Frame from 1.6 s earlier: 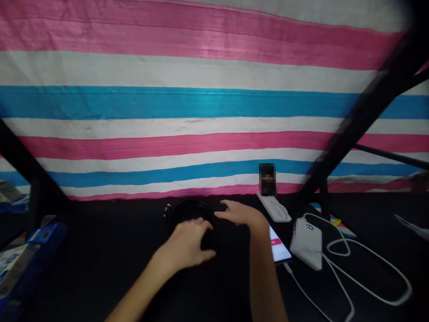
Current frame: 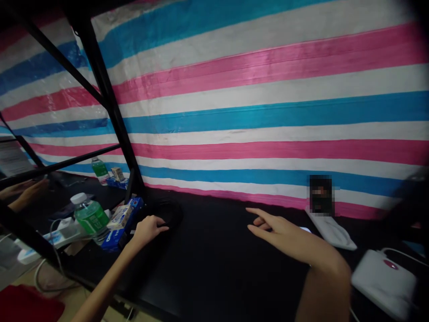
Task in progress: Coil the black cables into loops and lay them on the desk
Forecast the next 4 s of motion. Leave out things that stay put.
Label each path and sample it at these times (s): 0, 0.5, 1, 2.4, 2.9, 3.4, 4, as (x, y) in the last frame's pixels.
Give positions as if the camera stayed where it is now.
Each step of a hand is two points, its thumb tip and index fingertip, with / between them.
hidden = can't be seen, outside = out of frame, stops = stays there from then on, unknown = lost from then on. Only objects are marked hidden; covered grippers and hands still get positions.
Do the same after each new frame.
coiled black cable: hidden hidden hidden (231, 215) (231, 204) (239, 194) (213, 197)
left hand: (167, 226)/(164, 226) (162, 220)/(161, 216) (167, 221)/(165, 225) (238, 235)/(229, 212) (223, 180)/(226, 172) (225, 182)/(229, 170) (182, 165)/(178, 161)
right hand: (251, 225)/(247, 211) (259, 226)/(254, 212) (243, 231)/(236, 216) (233, 185)/(218, 188) (229, 184)/(227, 187) (252, 183)/(242, 180) (278, 186)/(276, 189)

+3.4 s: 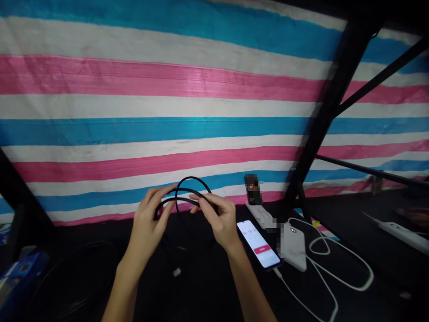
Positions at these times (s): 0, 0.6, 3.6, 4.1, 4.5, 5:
coiled black cable: (188, 215) (159, 225) (189, 209) (180, 228) (187, 219) (167, 199)
left hand: (172, 203)/(175, 187) (109, 191)/(103, 185) (141, 192)/(140, 198) (165, 204)/(152, 217) (179, 210)/(177, 213) (152, 191)/(140, 206)
right hand: (199, 200)/(189, 198) (224, 193)/(223, 196) (245, 186)/(240, 179) (180, 212)/(176, 203) (189, 209)/(187, 197) (193, 187)/(181, 198)

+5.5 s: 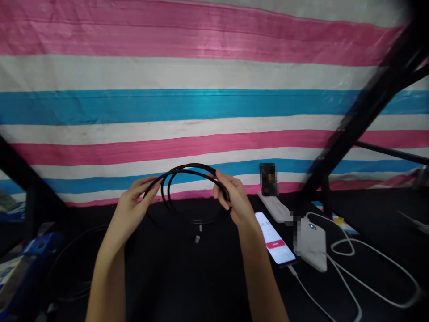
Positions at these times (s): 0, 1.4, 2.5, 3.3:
coiled black cable: (190, 197) (192, 214) (176, 205) (187, 213)
left hand: (161, 185)/(163, 180) (165, 181)/(162, 196) (80, 185)/(86, 185) (169, 190)/(159, 175)
right hand: (216, 169)/(204, 179) (200, 189)/(201, 180) (240, 169)/(228, 169) (195, 194)/(193, 182)

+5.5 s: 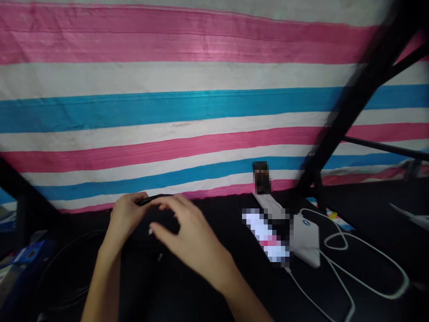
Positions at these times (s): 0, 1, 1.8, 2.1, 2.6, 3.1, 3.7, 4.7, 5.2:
coiled black cable: (153, 224) (181, 203) (171, 194) (170, 203) (167, 209) (175, 211) (169, 222) (166, 205) (168, 200)
right hand: (154, 224)/(150, 204) (206, 172)/(198, 180) (240, 163)/(228, 163) (199, 178)/(187, 178) (182, 196)/(178, 191) (187, 187)/(184, 182) (184, 187)/(178, 189) (239, 163)/(231, 163) (241, 165)/(235, 171)

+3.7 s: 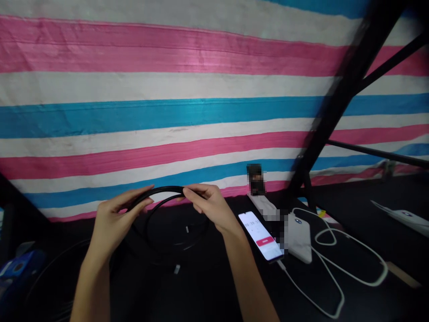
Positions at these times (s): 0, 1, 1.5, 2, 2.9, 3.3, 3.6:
coiled black cable: (170, 224) (166, 207) (169, 202) (162, 210) (164, 213) (170, 209) (177, 217)
left hand: (152, 199)/(151, 188) (98, 198)/(91, 212) (91, 186)/(90, 186) (134, 191)/(129, 186) (145, 200)/(142, 191) (154, 200)/(146, 208) (161, 208)/(152, 221)
right hand: (184, 189)/(178, 191) (235, 166)/(227, 166) (237, 168)/(231, 173) (192, 182)/(190, 193) (171, 223)/(168, 198) (185, 193)/(175, 189) (188, 205)/(184, 198)

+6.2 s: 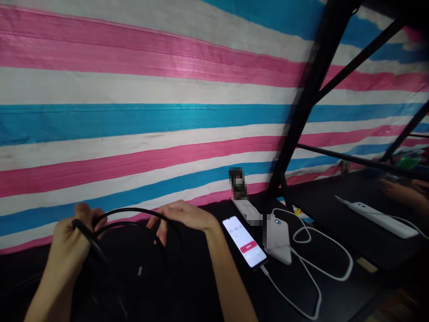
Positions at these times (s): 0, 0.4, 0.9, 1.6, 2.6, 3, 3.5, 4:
coiled black cable: (127, 249) (138, 239) (166, 211) (138, 241) (142, 216) (125, 216) (128, 288) (144, 310)
left hand: (91, 199)/(101, 222) (126, 215)/(119, 232) unknown
right hand: (157, 213)/(146, 231) (165, 198)/(156, 208) (240, 166)/(228, 161) (127, 220)/(118, 213) (160, 197)/(158, 191) (150, 205)/(157, 217) outside (174, 289)/(183, 284)

